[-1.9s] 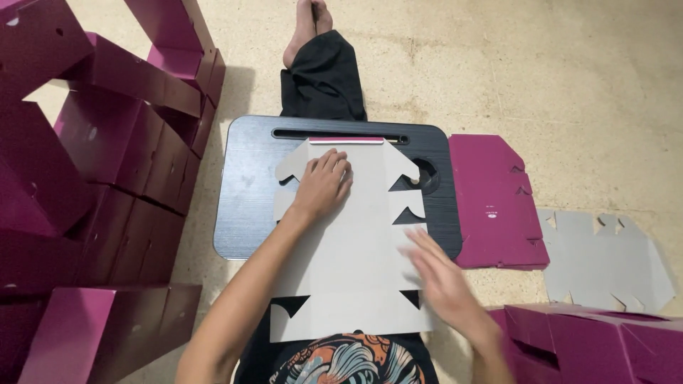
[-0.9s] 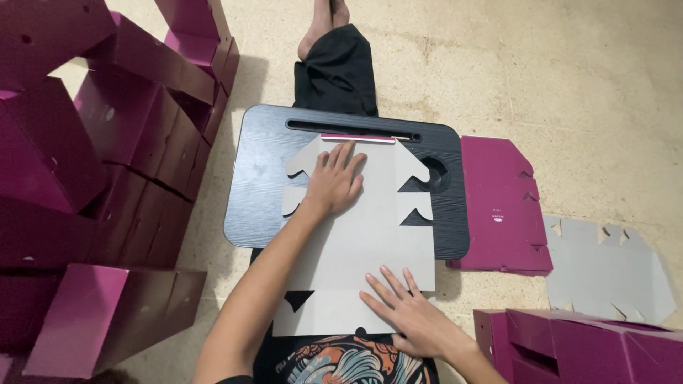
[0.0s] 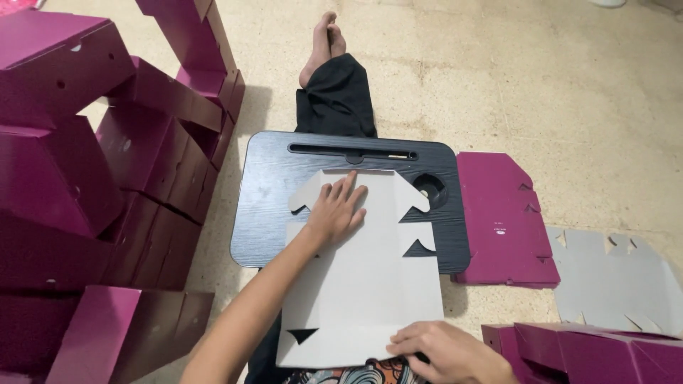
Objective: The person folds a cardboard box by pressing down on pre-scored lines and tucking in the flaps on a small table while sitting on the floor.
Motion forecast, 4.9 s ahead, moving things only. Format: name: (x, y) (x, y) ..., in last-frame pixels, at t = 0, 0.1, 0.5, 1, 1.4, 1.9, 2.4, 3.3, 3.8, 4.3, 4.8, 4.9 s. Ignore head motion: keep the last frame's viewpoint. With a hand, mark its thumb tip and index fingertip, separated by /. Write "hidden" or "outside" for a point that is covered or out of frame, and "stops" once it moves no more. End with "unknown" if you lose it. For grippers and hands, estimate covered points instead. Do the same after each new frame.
left hand: (363, 210)/(362, 192) (366, 213)/(363, 194) (365, 212)/(366, 183) (365, 206)/(363, 178) (367, 207)/(361, 178) (368, 205)/(357, 173) (366, 207)/(355, 174) (368, 202)/(356, 172) (369, 206)/(368, 185) (356, 205)/(364, 182) (359, 190)/(365, 177) (364, 194)/(364, 174)
right hand: (412, 355)/(387, 349) (409, 357)/(385, 351) (366, 222)/(361, 216) (362, 188)/(362, 154) (365, 189)/(359, 170) (385, 186)/(380, 174) (390, 187)/(385, 176) (406, 186)/(399, 173) (404, 193)/(405, 177) (401, 183)/(397, 167) (382, 197)/(364, 191) (386, 200)/(364, 193)

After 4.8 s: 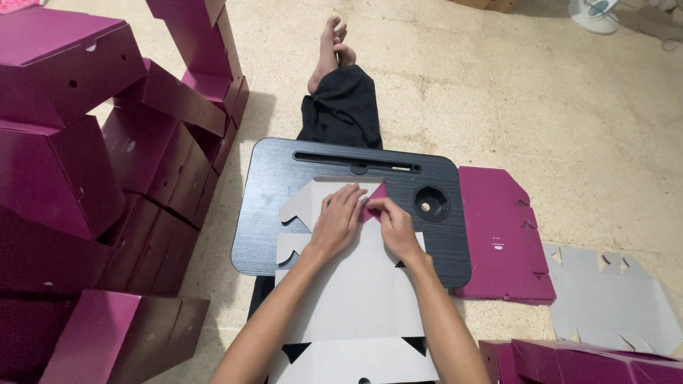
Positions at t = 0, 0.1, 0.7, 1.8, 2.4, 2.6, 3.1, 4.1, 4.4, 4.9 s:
left hand: (361, 203)/(367, 191) (365, 208)/(366, 188) (365, 213)/(368, 191) (363, 213)/(365, 188) (367, 211)/(367, 188) (372, 211)/(366, 187) (371, 208)/(367, 186) (370, 206)/(364, 185) (359, 182)/(356, 172) (328, 183)/(349, 170)
right hand: (383, 211)/(365, 205) (387, 214)/(365, 207) (384, 181)/(386, 167) (380, 214)/(393, 184) (379, 236)/(393, 184) (387, 187)/(405, 168) (379, 191)/(404, 161) (384, 237)/(401, 193) (385, 217)/(395, 190) (352, 216)/(341, 185)

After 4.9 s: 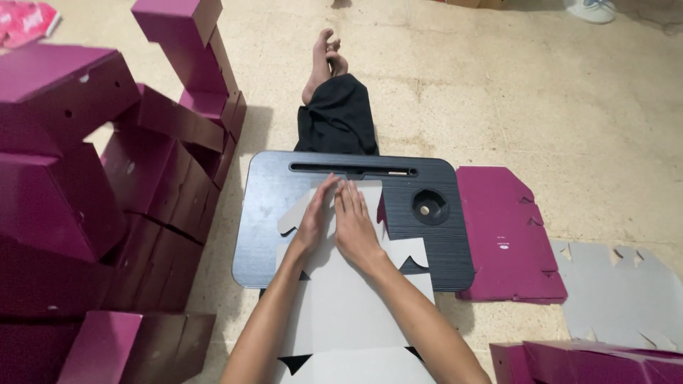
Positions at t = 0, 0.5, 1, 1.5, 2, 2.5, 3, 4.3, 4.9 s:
left hand: (320, 191)/(342, 177) (350, 197)/(353, 186) (282, 214)/(275, 217) (318, 215)/(328, 207) (317, 209)/(324, 204) (316, 204)/(317, 195) (316, 210)/(316, 195) (317, 228)/(314, 200) (325, 237)/(318, 195)
right hand: (348, 223)/(335, 192) (336, 212)/(343, 181) (330, 217)/(347, 184) (342, 205)/(348, 189) (335, 221)/(333, 208) (340, 220)/(332, 213) (335, 221)/(335, 213) stops

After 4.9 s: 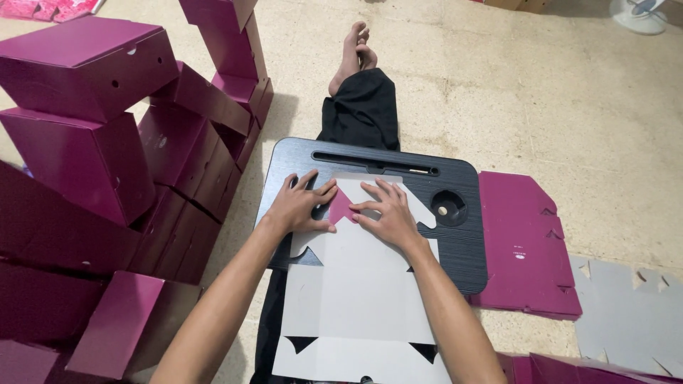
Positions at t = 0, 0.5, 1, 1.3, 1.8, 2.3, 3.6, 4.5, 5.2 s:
grey and magenta die-cut cardboard box blank: (364, 276) (366, 274) (379, 257) (374, 249) (368, 245) stops
left hand: (341, 232)/(338, 190) (370, 224)/(344, 166) (327, 196)/(330, 171) (315, 209)/(335, 210) (384, 248)/(397, 230) (386, 248)/(392, 233) (383, 235)/(376, 201) (365, 225)/(357, 191) (364, 225)/(357, 192)
right hand: (351, 217)/(351, 209) (378, 203)/(375, 191) (423, 190)/(444, 184) (432, 229)/(411, 219) (426, 234)/(397, 231) (337, 189)/(365, 150) (380, 195)/(403, 160) (357, 187)/(382, 151) (392, 190)/(414, 162)

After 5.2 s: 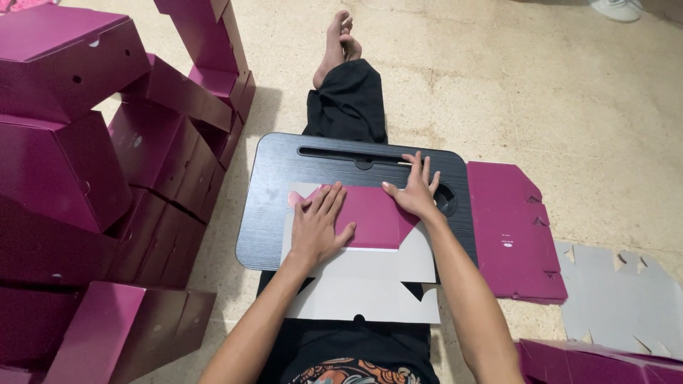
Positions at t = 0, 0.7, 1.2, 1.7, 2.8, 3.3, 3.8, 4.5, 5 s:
left hand: (354, 225)/(345, 190) (353, 226)/(348, 193) (352, 227)/(348, 194) (360, 262)/(353, 199) (399, 257)/(400, 227) (386, 246)/(395, 217) (379, 230)/(387, 221) (382, 227)/(383, 222) (382, 222)/(383, 224)
right hand: (382, 187)/(402, 157) (351, 187)/(376, 151) (382, 191)/(401, 163) (402, 196)/(404, 172) (423, 262)/(428, 253) (412, 230)/(402, 216) (407, 209)/(413, 193) (399, 207)/(425, 174) (397, 222)/(424, 174)

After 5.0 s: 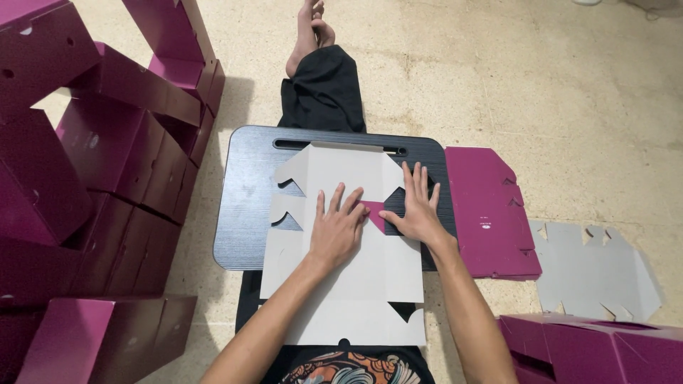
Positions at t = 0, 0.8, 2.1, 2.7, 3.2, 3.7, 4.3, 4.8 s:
right hand: (379, 214)/(403, 163) (376, 231)/(392, 169) (376, 212)/(396, 167) (377, 193)/(402, 158) (379, 224)/(406, 182) (375, 208)/(391, 168) (382, 218)/(402, 184) (375, 203)/(400, 167)

